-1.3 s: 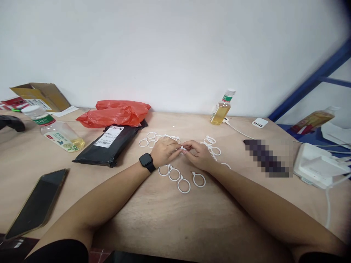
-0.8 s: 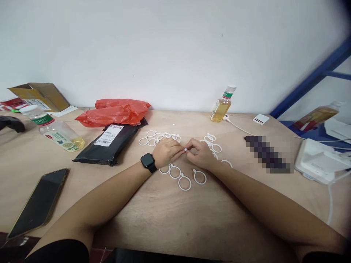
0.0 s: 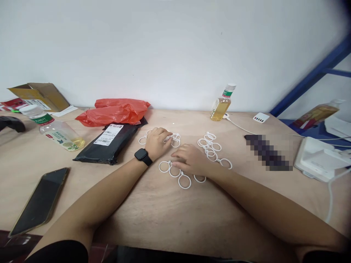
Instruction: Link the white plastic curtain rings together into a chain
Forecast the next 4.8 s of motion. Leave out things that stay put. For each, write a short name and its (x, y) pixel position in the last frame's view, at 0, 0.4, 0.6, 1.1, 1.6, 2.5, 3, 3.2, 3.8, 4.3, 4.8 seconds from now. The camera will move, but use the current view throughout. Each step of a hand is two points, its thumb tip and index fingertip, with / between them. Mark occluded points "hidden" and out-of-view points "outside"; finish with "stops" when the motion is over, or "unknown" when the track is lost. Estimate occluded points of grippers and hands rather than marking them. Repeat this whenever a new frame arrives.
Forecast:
white plastic curtain ring: (175, 171) (181, 152) (182, 150) (182, 152) (186, 149) hidden hidden hidden hidden hidden hidden
white plastic curtain ring: (165, 167) (165, 167) (165, 167) (165, 167) (165, 167) (174, 155) (179, 156) (180, 156) hidden hidden hidden
white plastic curtain ring: (185, 181) (185, 181) (185, 181) (185, 181) (185, 181) (185, 181) (185, 181) (185, 181) (190, 170) (180, 150) (181, 150)
left hand: (172, 137)/(172, 135) (180, 146)/(180, 147) (183, 149)/(181, 151) (182, 151)/(181, 152) (184, 149)/(183, 149) (178, 154)/(173, 156) (183, 155)/(176, 159) (183, 155)/(178, 158) (168, 137)/(167, 129) (182, 150)/(181, 155) (183, 150)/(182, 155)
right hand: (173, 163)/(172, 159) (183, 147)/(182, 148) (184, 146)/(183, 146) (185, 150)/(182, 149) (189, 147)/(184, 145) (180, 151)/(177, 150) (184, 154)/(182, 154) (185, 153)/(183, 154) (194, 169)/(192, 170) (183, 151)/(181, 148) (185, 150)/(183, 151)

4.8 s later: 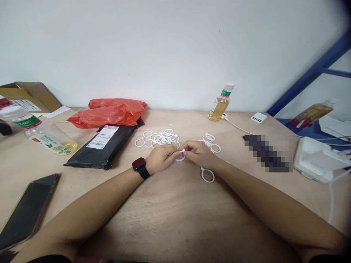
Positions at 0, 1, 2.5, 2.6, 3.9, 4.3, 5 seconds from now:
white plastic curtain ring: (210, 137) (210, 135) (181, 153) (181, 152) hidden hidden hidden
white plastic curtain ring: hidden hidden hidden hidden hidden (206, 144) (187, 148)
left hand: (181, 152)/(180, 157) (165, 139)/(166, 139) (179, 153)/(178, 155) (180, 154)/(179, 156) (168, 140)/(167, 136) (170, 143)/(170, 140) (183, 146)/(186, 147)
right hand: (184, 152)/(181, 153) (210, 135)/(208, 133) (184, 151)/(178, 150) (185, 152)/(179, 151) (204, 139)/(199, 141) (208, 141)/(204, 143) (190, 147)/(187, 143)

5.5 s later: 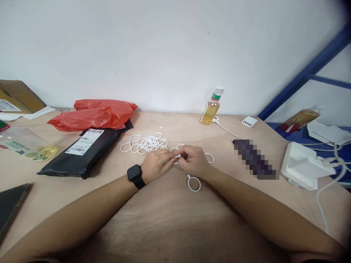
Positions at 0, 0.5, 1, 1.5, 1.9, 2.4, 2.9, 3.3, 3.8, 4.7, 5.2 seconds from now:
white plastic curtain ring: (180, 148) (180, 148) (180, 148) (180, 148) (180, 148) (180, 148) (180, 148) (180, 148) (180, 148) (174, 154) (173, 157)
left hand: (176, 158)/(177, 158) (164, 145)/(165, 143) (161, 143)/(161, 140) (169, 154)/(172, 148) (169, 154)/(172, 151) (170, 155)/(171, 154) (170, 157)/(171, 156) (173, 160)/(172, 158) (164, 146)/(164, 145) (172, 156)/(172, 149) (174, 159)/(169, 158)
right hand: (180, 157)/(176, 156) (184, 146)/(179, 141) (182, 154)/(177, 155) (178, 152)/(174, 154) (176, 155)/(174, 157) (176, 157)/(174, 156) (177, 156)/(174, 157) (180, 157)/(177, 159) (195, 144)/(184, 141) (178, 151)/(177, 155) (176, 158)/(174, 160)

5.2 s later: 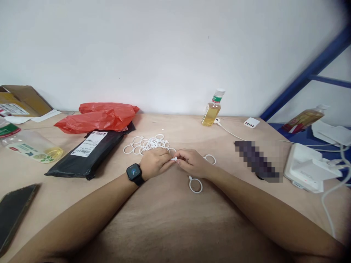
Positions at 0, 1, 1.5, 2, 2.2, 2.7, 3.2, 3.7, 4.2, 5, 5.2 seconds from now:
white plastic curtain ring: (210, 159) (210, 159) (196, 149) (174, 158) (174, 159) (177, 161) (177, 164) hidden hidden hidden hidden
white plastic curtain ring: (197, 160) (197, 160) (197, 160) (197, 160) (197, 160) (197, 160) (197, 160) (197, 160) (189, 156) (176, 165) (176, 165)
left hand: (175, 160)/(171, 160) (163, 145)/(164, 143) (162, 145)/(164, 142) (172, 158)/(176, 157) (173, 161)/(174, 159) (176, 163)/(177, 160) (177, 164)/(177, 161) (165, 148)/(167, 146) (172, 157)/(174, 154) (178, 163)/(174, 161) (179, 163)/(175, 162)
right hand: (178, 160)/(176, 162) (206, 149)/(195, 147) (199, 147)/(197, 147) (177, 159)/(173, 154) (178, 160)/(173, 157) (180, 160)/(179, 160) (181, 162)/(180, 162) (192, 151)/(184, 149) (190, 152)/(187, 153) (180, 163)/(179, 161) (181, 163)/(180, 163)

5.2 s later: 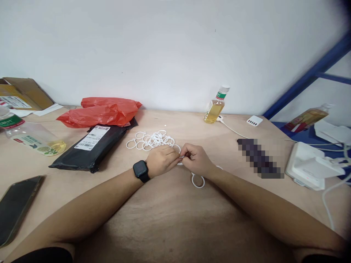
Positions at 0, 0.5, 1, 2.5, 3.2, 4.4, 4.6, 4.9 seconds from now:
white plastic curtain ring: (198, 180) (198, 180) (198, 180) (195, 176) (180, 159) hidden hidden hidden
white plastic curtain ring: (218, 170) (218, 170) (218, 170) (218, 170) (218, 170) (219, 178) (199, 163) (175, 154)
left hand: (182, 159)/(178, 158) (162, 138)/(163, 135) (171, 151)/(174, 149) (166, 140)/(166, 137) (180, 159)/(178, 157) (170, 143)/(170, 139) (175, 149)/(174, 145) (175, 151)/(174, 151)
right hand: (184, 158)/(183, 159) (196, 148)/(190, 146) (185, 158)/(181, 158) (198, 174)/(193, 170) (183, 158)/(180, 155) (217, 174)/(214, 176) (200, 158)/(200, 160) (176, 152)/(177, 152)

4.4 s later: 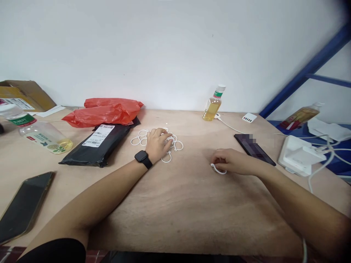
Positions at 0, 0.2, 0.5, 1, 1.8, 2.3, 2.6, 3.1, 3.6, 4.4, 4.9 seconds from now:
white plastic curtain ring: (219, 168) (201, 156) (178, 148) (181, 151) hidden hidden hidden hidden hidden hidden hidden
left hand: (173, 139)/(172, 136) (178, 144)/(177, 141) (178, 146)/(177, 146) (182, 150)/(179, 150) (162, 135)/(156, 125) (173, 152)/(165, 132) (179, 145)/(172, 128) (166, 127)/(164, 126) (169, 130)/(166, 128) stops
right hand: (217, 166)/(214, 168) (201, 151)/(201, 154) (179, 147)/(180, 147) (184, 150)/(182, 149) (185, 141)/(182, 135) (174, 159)/(174, 134) (177, 148)/(180, 128) (177, 151)/(178, 129) (178, 146)/(177, 130) (180, 143)/(178, 128) (180, 143)/(178, 130)

